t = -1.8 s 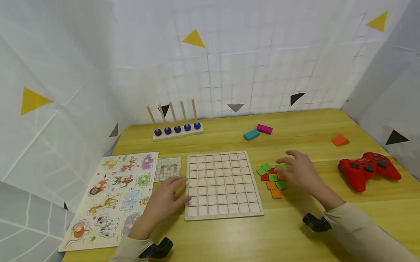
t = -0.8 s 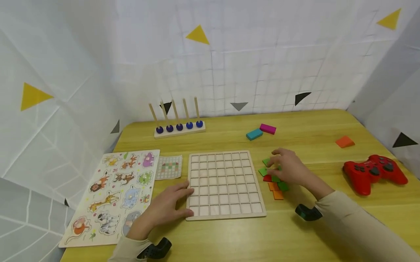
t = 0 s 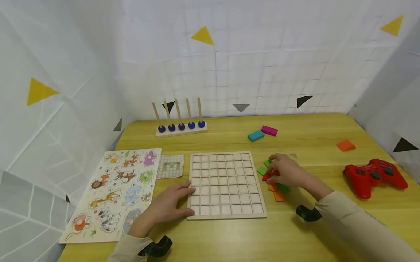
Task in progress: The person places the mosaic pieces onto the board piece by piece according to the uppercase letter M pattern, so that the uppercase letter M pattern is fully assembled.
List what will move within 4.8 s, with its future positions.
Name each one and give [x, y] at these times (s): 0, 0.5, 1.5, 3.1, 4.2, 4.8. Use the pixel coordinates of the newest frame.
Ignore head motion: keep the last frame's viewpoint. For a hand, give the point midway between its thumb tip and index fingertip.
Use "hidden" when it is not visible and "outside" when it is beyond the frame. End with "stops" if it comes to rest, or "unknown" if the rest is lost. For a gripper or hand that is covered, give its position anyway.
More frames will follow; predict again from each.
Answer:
red quarter-circle mosaic tile: [266, 178] [265, 179] [262, 178] [206, 172] stops
right hand: [272, 179] [271, 180] [269, 179] [210, 172] [212, 168] [279, 161]

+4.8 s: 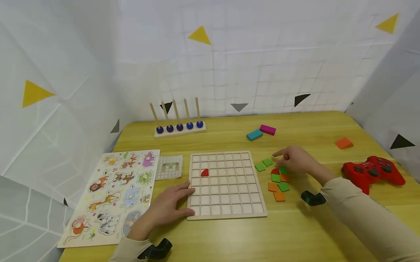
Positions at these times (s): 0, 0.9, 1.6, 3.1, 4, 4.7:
green square mosaic tile: [267, 162] [259, 157] [218, 170] stops
orange square mosaic tile: [285, 178] [285, 178] [285, 178] [285, 178] [292, 179] [268, 174]
right hand: [278, 159] [264, 159] [224, 170] [285, 167] [297, 180] [274, 177]

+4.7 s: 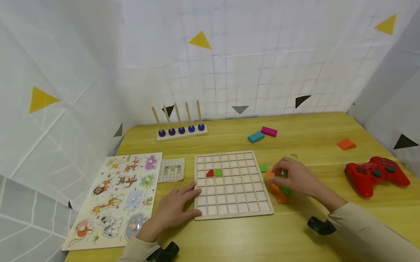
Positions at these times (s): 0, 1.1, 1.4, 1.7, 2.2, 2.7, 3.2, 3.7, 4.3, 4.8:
orange square mosaic tile: [270, 175] [228, 171] stops
green square mosaic tile: [263, 168] [263, 168] [263, 168] [263, 168] [263, 168] [263, 168] [263, 169] [264, 167] [240, 171] [237, 171]
right hand: [275, 178] [233, 172] [233, 172] [232, 172] [239, 166] [273, 167] [270, 170] [271, 170] [247, 171] [244, 171]

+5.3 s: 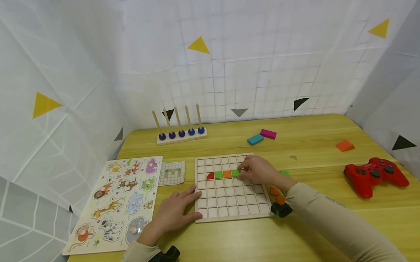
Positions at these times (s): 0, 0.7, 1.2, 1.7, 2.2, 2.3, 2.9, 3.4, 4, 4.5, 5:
red quarter-circle mosaic tile: [277, 174] [277, 174] [277, 174] [276, 175] [272, 168] [272, 167] [264, 168] [245, 172] stops
right hand: [242, 174] [243, 170] [282, 171] [280, 174] [277, 166] [277, 169] [268, 172] [249, 177] [249, 175] [249, 175] [283, 167]

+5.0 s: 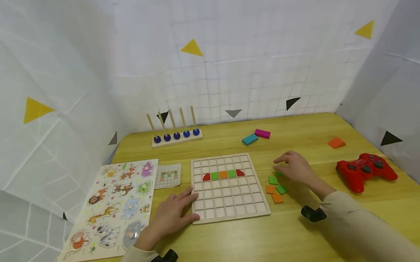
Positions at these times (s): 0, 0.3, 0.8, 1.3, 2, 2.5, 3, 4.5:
green square mosaic tile: [279, 173] [279, 173] [279, 172] [280, 173] [270, 170] [236, 175] [213, 184] [208, 183]
right hand: [278, 166] [287, 171] [285, 174] [285, 174] [276, 172] [242, 179] [219, 186] [230, 176]

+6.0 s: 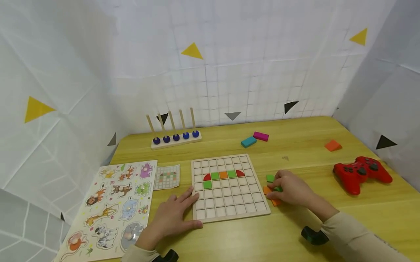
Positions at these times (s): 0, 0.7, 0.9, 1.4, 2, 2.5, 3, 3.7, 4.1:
orange square mosaic tile: [267, 191] [292, 238] [292, 238] [293, 236] [266, 208] [213, 193] [210, 193] stops
right hand: [272, 192] [269, 188] [280, 204] [300, 239] [272, 213] [219, 194] [215, 195] [218, 190] [273, 173]

